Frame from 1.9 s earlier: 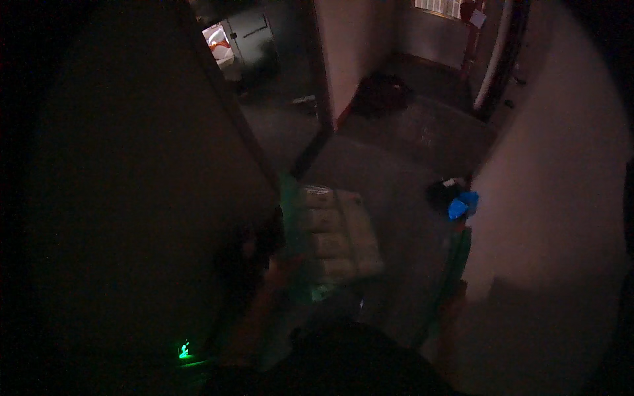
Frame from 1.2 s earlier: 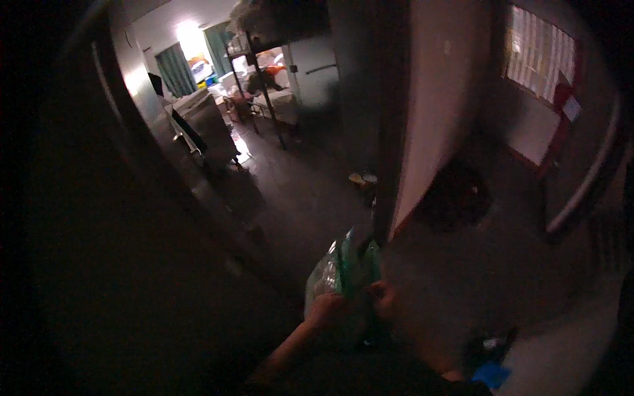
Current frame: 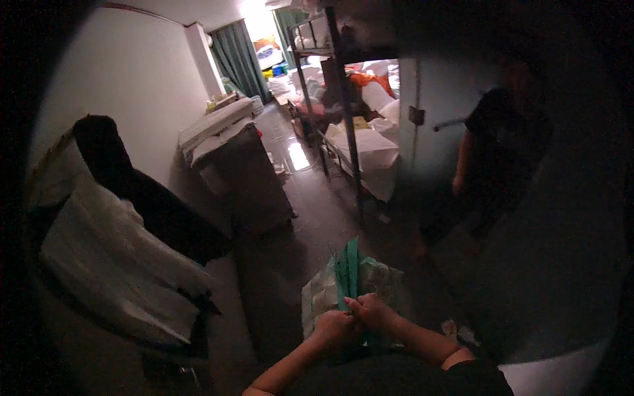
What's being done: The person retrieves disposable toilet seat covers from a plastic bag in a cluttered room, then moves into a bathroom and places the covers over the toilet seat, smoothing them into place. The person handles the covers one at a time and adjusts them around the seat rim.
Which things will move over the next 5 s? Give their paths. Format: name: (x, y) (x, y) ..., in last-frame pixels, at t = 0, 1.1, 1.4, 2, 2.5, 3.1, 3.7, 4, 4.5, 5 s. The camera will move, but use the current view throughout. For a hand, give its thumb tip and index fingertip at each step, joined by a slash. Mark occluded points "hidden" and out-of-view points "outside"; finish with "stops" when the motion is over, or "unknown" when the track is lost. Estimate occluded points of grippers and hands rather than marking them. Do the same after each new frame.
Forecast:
green and clear bag of paper cups: (327, 292) (285, 123) (278, 112) (263, 104) (256, 102) (257, 96) (249, 96) (247, 96) (240, 97) (246, 89)
bunch of green and white plastic packs: (365, 282) (291, 109) (282, 95) (281, 89) (274, 80) (272, 80) (271, 81) (255, 80) (224, 80) (222, 89)
left hand: (361, 325)/(354, 325) (288, 122)/(286, 125) (280, 108)/(279, 111) (263, 103)/(262, 105) (256, 102)/(254, 103) (256, 97)/(254, 96) (248, 96)/(247, 97) (246, 96)/(245, 97) (243, 95)/(242, 96) (247, 88)/(247, 88)
right hand: (347, 306)/(357, 315) (294, 117)/(299, 121) (285, 101)/(289, 104) (290, 89)/(290, 91) (282, 82)/(283, 83) (281, 82)/(282, 83) (276, 84)/(277, 85) (258, 78)/(258, 80) (231, 77)/(230, 78) (226, 89)/(226, 90)

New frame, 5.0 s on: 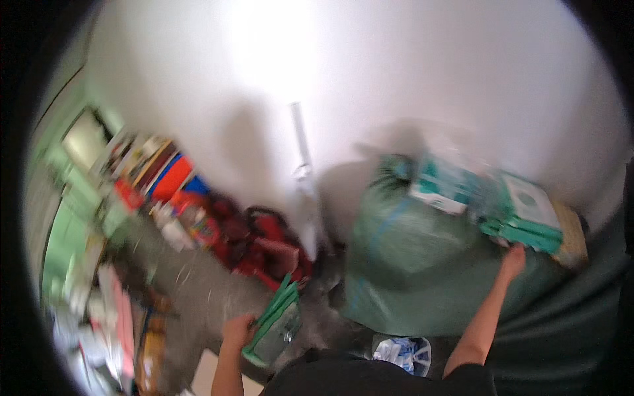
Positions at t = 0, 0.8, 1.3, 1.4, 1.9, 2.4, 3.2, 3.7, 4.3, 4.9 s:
green and clear bag of paper cups: (274, 325) (164, 328) (123, 282) (116, 273) (100, 246) (96, 232) (98, 212) (99, 192) (107, 191) (100, 196)
bunch of green and white plastic packs: (525, 213) (213, 344) hidden hidden hidden hidden hidden hidden hidden hidden
left hand: (258, 325)/(254, 319) (158, 323)/(157, 319) (105, 281)/(107, 279) (103, 271)/(104, 270) (99, 246)/(96, 244) (95, 226)/(96, 228) (82, 209)/(84, 210) (92, 193)/(94, 195) (105, 198)/(104, 203) (93, 198)/(95, 198)
right hand: (520, 246)/(518, 248) (170, 312)/(155, 296) (129, 266)/(132, 266) (124, 261)/(128, 260) (93, 246)/(93, 244) (96, 228)/(97, 225) (130, 193)/(133, 192) (105, 188)/(106, 187) (104, 184)/(104, 186) (121, 164)/(123, 161)

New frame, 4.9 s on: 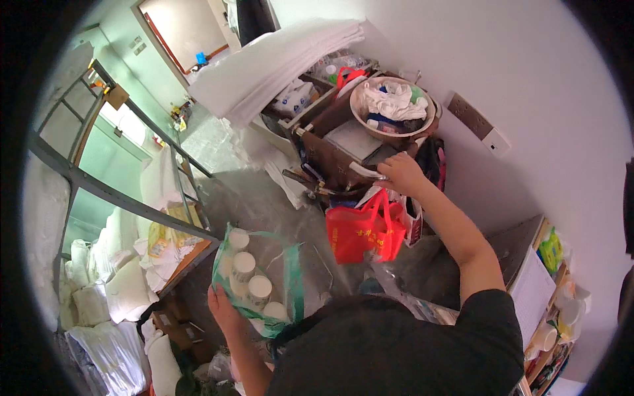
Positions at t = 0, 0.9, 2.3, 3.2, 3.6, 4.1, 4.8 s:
green and clear bag of paper cups: (258, 282) (279, 292) (365, 252) (359, 249) (337, 241) (359, 263) (375, 252)
brown housekeeping cart: (342, 134) (345, 126) (341, 87) stops
stack of white paper cups: hidden hidden hidden hidden (348, 247) (366, 244) (423, 222)
black and pink mesh bag: (432, 163) (432, 163) (421, 152) (439, 140) stops
left hand: (217, 284)/(224, 279) (237, 294)/(242, 296) (336, 269)/(338, 276) (388, 227)/(382, 233) (339, 266)/(335, 272) (318, 273)/(313, 263) (375, 265)/(373, 262)
right hand: (376, 184)/(388, 175) (348, 186)/(363, 180) (400, 189)/(395, 184) (355, 240)/(349, 227) (357, 232)/(349, 228) (403, 225)/(378, 219) (440, 236)/(429, 188)

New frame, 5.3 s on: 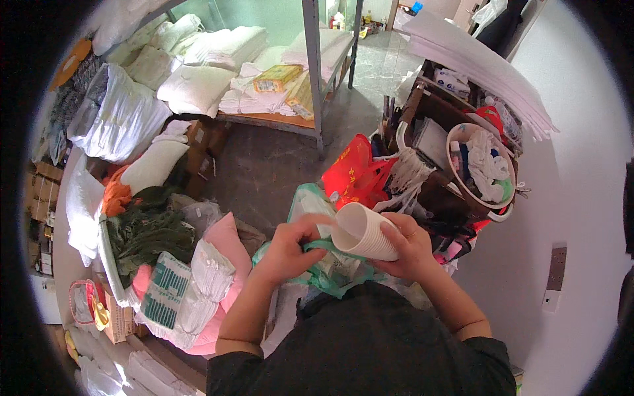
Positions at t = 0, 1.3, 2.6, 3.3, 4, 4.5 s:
green and clear bag of paper cups: (319, 243) (317, 242) (368, 265) (362, 263) (359, 263) (357, 265)
stack of white paper cups: (367, 233) (467, 236) (451, 224) (443, 223) (426, 234) (411, 259)
black and pink mesh bag: (448, 241) (448, 241) (433, 246) (434, 250) (437, 243) (433, 241)
left hand: (319, 251)/(328, 220) (296, 239)/(311, 231) (404, 247)/(406, 234) (388, 272)/(397, 265) (387, 277)/(397, 270) (393, 285)/(397, 280)
right hand: (378, 258)/(377, 226) (447, 249)/(488, 230) (430, 234)/(452, 217) (422, 237)/(451, 214) (411, 252)/(434, 221) (417, 257)/(417, 250)

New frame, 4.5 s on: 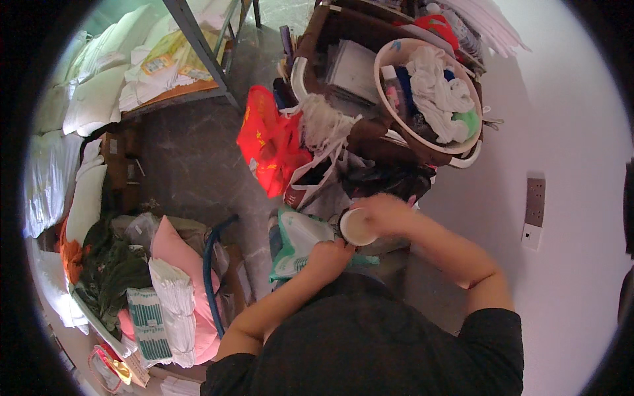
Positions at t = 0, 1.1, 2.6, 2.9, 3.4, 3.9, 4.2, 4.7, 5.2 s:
green and clear bag of paper cups: (299, 243) (299, 240) (271, 238) (249, 226) (319, 240) (347, 230) (344, 239) (333, 234) (330, 236)
stack of white paper cups: hidden hidden hidden (288, 239) (428, 227) (472, 205) (447, 200) (401, 212) (394, 216)
black and pink mesh bag: (381, 193) (371, 200) (380, 198) (380, 198) (380, 198) (378, 187) (379, 197) (376, 201) (375, 205)
left hand: (346, 254)/(350, 246) (342, 253)/(349, 239) (303, 267)/(313, 261) (264, 240)/(268, 228) (342, 248)/(347, 227) (390, 211)/(395, 191) (380, 242)/(384, 234) (363, 256)/(371, 245) (362, 257)/(368, 249)
right hand: (365, 223)/(363, 212) (375, 208)/(374, 205) (281, 235)/(277, 220) (300, 254)/(299, 223) (393, 240)/(430, 221) (453, 210)/(498, 207) (423, 209)/(466, 194) (396, 234)/(399, 222) (398, 227)/(397, 223)

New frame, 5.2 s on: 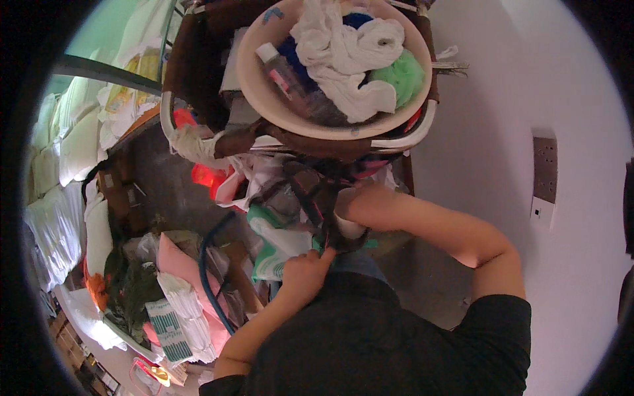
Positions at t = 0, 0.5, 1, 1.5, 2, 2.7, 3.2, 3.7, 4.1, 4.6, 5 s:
stack of white paper cups: (349, 213) (362, 225) (356, 216) (349, 230) (356, 219) (352, 196) (352, 196) (352, 196) (360, 202) (353, 208) hidden
black and pink mesh bag: (322, 203) (339, 205) (336, 204) (339, 209) (337, 211) (335, 205) (333, 198) stops
right hand: (364, 222)/(363, 216) (377, 242)/(375, 237) (378, 234)/(379, 228) (371, 236)/(368, 231) (378, 233)/(376, 229) (353, 234)/(351, 230) (366, 257)/(367, 255) (345, 237)/(344, 233) (376, 193)/(372, 185) (356, 208)/(356, 203) (339, 199)/(339, 193)

